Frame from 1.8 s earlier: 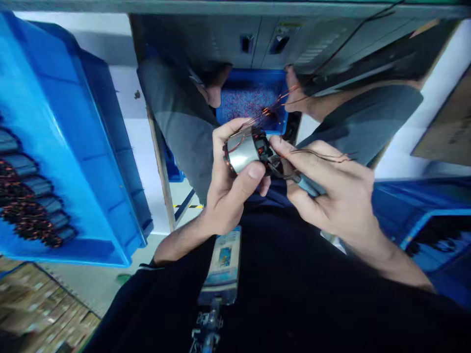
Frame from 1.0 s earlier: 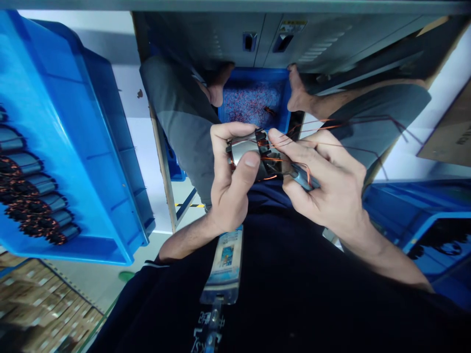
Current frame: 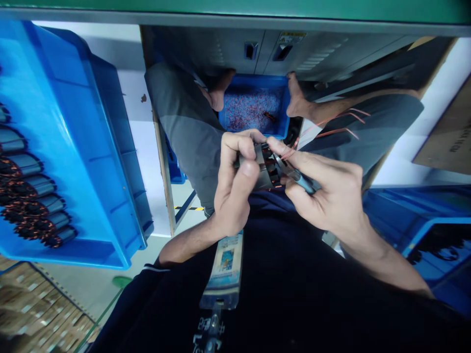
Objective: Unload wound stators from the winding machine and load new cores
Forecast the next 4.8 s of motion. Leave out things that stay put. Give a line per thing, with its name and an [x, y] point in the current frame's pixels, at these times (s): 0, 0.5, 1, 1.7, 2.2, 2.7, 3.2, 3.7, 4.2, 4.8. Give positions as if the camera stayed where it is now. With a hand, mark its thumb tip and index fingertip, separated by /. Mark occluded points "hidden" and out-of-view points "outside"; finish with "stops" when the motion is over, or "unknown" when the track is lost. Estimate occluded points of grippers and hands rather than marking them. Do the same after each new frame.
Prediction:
copper-wound stator: [259, 165] [261, 165] [203, 154] [17, 130] [5, 112] outside outside outside hidden hidden
wire cutters with light blue handles: [297, 176] [298, 178] [294, 150] [265, 171] [256, 178] [209, 164] hidden hidden hidden hidden
left hand: [251, 172]/[253, 157] [250, 162]/[253, 155] [202, 177]/[185, 144] [25, 133]/outside [11, 122]/outside outside [287, 204]/[285, 195] [336, 152]/[355, 145] [331, 153]/[348, 136] [328, 146]/[342, 131]
right hand: [291, 178]/[269, 144] [290, 174]/[270, 144] [281, 159]/[274, 132] [259, 176]/[245, 157] [248, 179]/[239, 166] [225, 171]/[118, 95] [221, 67]/[161, 2] unknown

